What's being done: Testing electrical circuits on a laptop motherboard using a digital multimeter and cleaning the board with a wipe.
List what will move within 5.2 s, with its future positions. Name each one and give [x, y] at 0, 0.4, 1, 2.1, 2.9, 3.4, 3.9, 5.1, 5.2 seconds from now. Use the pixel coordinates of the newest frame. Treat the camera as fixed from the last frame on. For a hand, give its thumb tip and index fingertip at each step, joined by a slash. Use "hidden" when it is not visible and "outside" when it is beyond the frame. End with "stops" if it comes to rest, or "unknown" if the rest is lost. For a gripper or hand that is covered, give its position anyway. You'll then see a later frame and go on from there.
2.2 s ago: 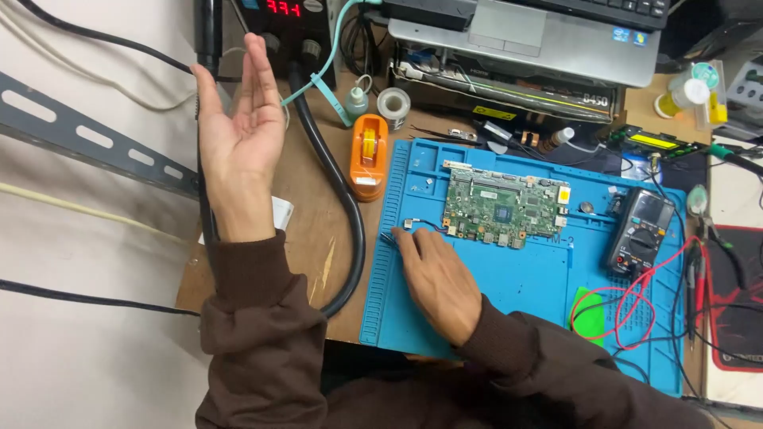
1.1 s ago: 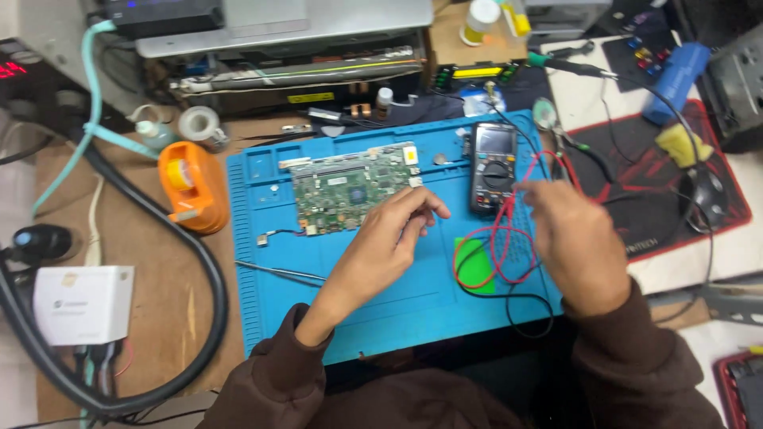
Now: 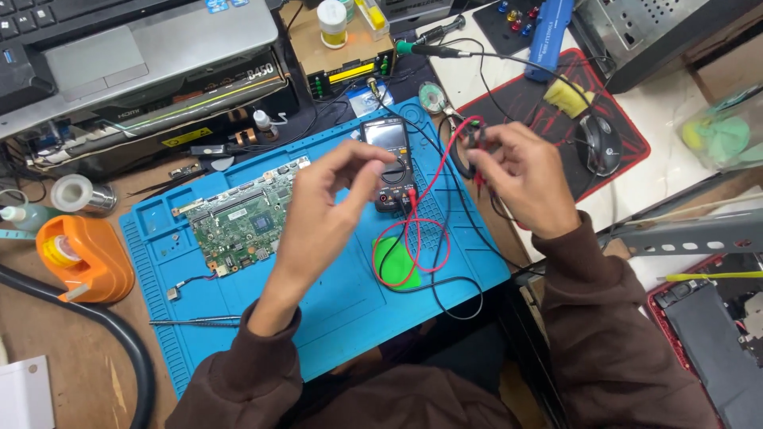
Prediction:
red multimeter probe: [478, 176] [438, 192] [245, 269] [168, 269] [387, 133] [405, 134] [404, 132] [423, 127] [424, 127]
black multimeter probe: [473, 149] [421, 202] outside [50, 299] [304, 166] [310, 175] [294, 182] stops
left hand: [379, 165]/[396, 155] [404, 196]/[412, 163] [111, 289]/[125, 273] [160, 273]/[170, 264] [345, 184]/[365, 171] [348, 194]/[372, 188] [338, 191]/[364, 189] [334, 193]/[357, 196] [331, 191]/[356, 194]
right hand: [475, 155]/[475, 141] [449, 200]/[447, 193] [297, 246]/[324, 244] [264, 275]/[243, 251] [387, 170]/[407, 184] [388, 167]/[412, 181] [390, 165]/[408, 177] [386, 166]/[418, 176] [390, 165]/[418, 177]

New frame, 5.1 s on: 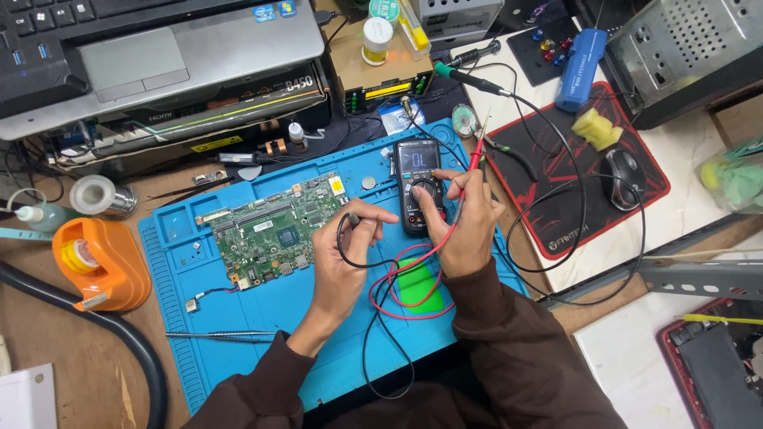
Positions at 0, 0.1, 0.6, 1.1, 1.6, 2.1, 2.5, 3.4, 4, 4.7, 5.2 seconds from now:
red multimeter probe: [475, 161] [475, 160] [479, 165] [476, 166] [405, 208] [262, 303] [256, 294] [270, 280] [304, 251] [294, 258] [288, 265]
black multimeter probe: [353, 219] [352, 218] [346, 209] [340, 203] [238, 242] [115, 314] [118, 308] [131, 305] [165, 298] [177, 293] [178, 293]
left hand: [372, 216]/[397, 222] [369, 214]/[395, 219] [358, 202]/[383, 192] [339, 197]/[362, 169] [256, 233]/[274, 217] [133, 300]/[145, 278] [136, 290]/[147, 269] [145, 289]/[160, 271] [180, 286]/[190, 280] [191, 281]/[203, 281] [193, 282]/[205, 283]
right hand: [418, 188]/[450, 200] [421, 187]/[450, 201] [450, 190]/[454, 206] [450, 196]/[452, 206] [445, 203]/[407, 176] [247, 302]/[232, 278] [238, 290]/[222, 270] [252, 282]/[238, 262] [281, 256]/[270, 247] [271, 262]/[268, 259] [262, 266]/[259, 265]

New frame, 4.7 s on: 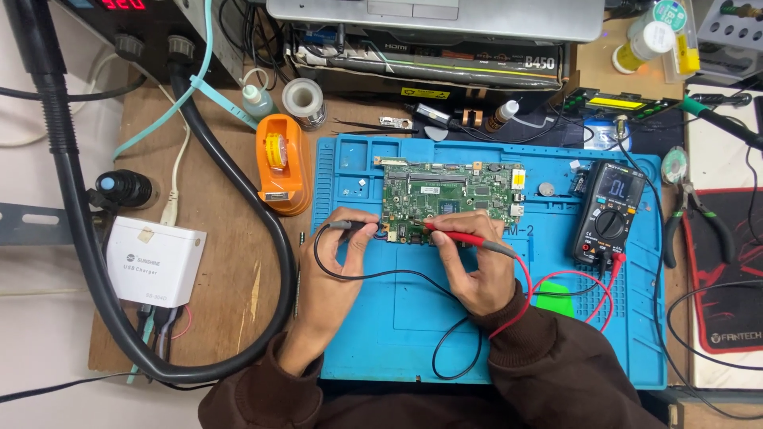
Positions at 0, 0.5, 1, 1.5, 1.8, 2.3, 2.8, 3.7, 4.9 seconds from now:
red multimeter probe: [465, 238] [459, 242] [462, 243] [460, 244] [459, 245] [465, 243] [463, 244] [467, 243] [487, 247]
black multimeter probe: [354, 224] [353, 224] [354, 226] [355, 226] [354, 226] [356, 225] [356, 226] [355, 224] [379, 202]
left hand: [370, 219]/[378, 224] [370, 221]/[378, 225] [371, 222]/[379, 224] [371, 221]/[379, 225] [372, 221]/[380, 225] [373, 220]/[381, 226] [373, 219]/[381, 226] [374, 219]/[381, 225] [399, 199]/[407, 203]
right hand: [438, 232]/[439, 228] [431, 232]/[430, 230] [434, 233]/[431, 228] [430, 231]/[429, 231] [431, 233]/[428, 232] [438, 232]/[437, 230] [437, 232]/[436, 232] [437, 232]/[434, 232] [457, 240]/[458, 238]

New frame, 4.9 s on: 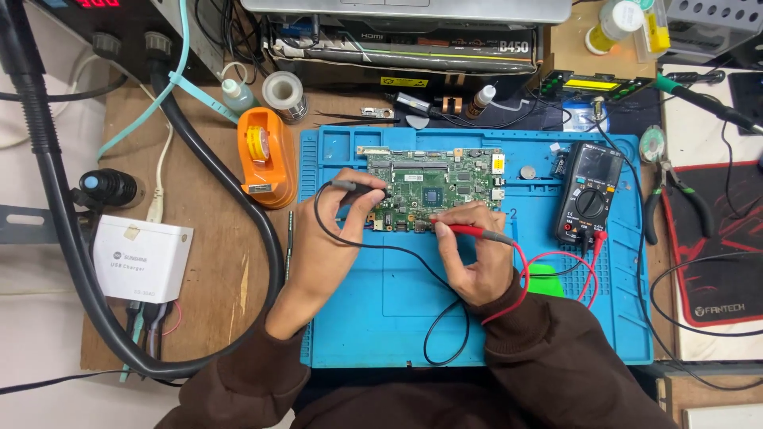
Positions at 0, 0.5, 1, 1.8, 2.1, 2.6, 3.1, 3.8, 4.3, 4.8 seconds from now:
red multimeter probe: [469, 230] [469, 229] [468, 230] [462, 166] [447, 158] [449, 158] [448, 160] [449, 160] [449, 161] [452, 166]
black multimeter probe: [359, 188] [355, 196] [360, 197] [336, 208] [339, 209] [339, 209] [328, 192] [306, 136] [313, 144] [318, 146]
left hand: [378, 184]/[386, 188] [374, 190]/[381, 195] [378, 193]/[387, 198] [356, 203]/[362, 209] [354, 204]/[362, 211] [354, 204]/[362, 211] [351, 189]/[357, 193] [326, 131]/[333, 130] [334, 140]/[342, 141] [335, 142]/[345, 144]
right hand: [440, 224]/[440, 222] [441, 222]/[441, 222] [439, 223]/[440, 223] [437, 160]/[433, 158] [425, 155]/[425, 152] [425, 156]/[423, 154] stops

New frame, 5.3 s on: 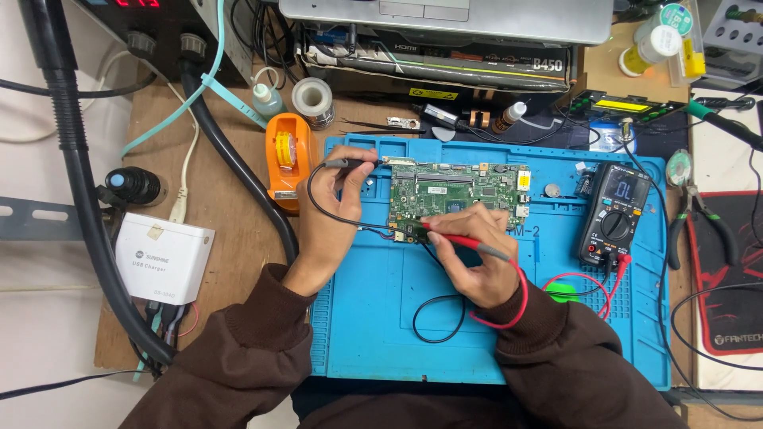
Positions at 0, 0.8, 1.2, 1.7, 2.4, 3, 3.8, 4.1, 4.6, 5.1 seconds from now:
red multimeter probe: [461, 241] [454, 261] [451, 267] [451, 267] [503, 257] [556, 203] [547, 234] [547, 234] [547, 234] hidden
black multimeter probe: [351, 163] [348, 168] [347, 169] [347, 169] [405, 198] [472, 229] [574, 277] [574, 277] hidden hidden
left hand: [365, 157]/[377, 159] [364, 160]/[378, 159] [362, 161]/[378, 161] [365, 161]/[379, 160] [441, 201]/[452, 185] [567, 263]/[578, 223] outside outside outside outside
right hand: [430, 232]/[430, 228] [423, 240]/[416, 237] [420, 241]/[413, 242] [421, 242]/[417, 245] [490, 238]/[475, 221] [555, 238]/[581, 195] outside outside outside outside

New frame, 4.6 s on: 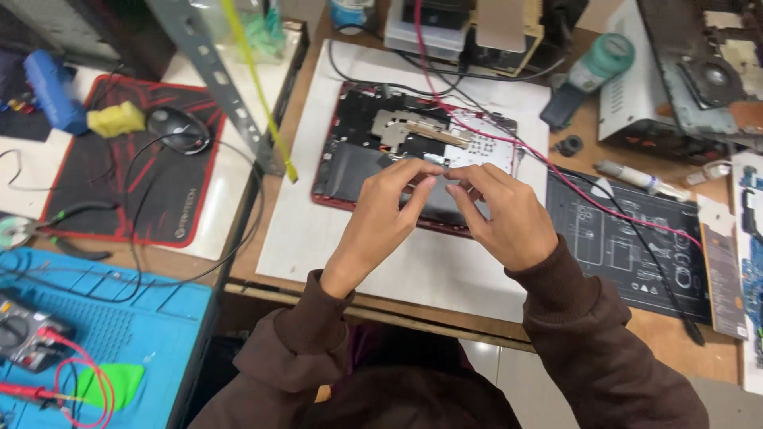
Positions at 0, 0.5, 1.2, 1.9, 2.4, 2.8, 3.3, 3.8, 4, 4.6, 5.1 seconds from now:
pink tissue pack: hidden hidden hidden outside outside outside outside outside outside outside [726, 198]
left hand: [434, 177]/[446, 170] [614, 193]/[626, 190] outside outside outside outside outside outside outside outside [759, 172]/outside
right hand: [455, 186]/[449, 177] [603, 203]/[602, 206] outside outside outside outside outside outside outside outside outside

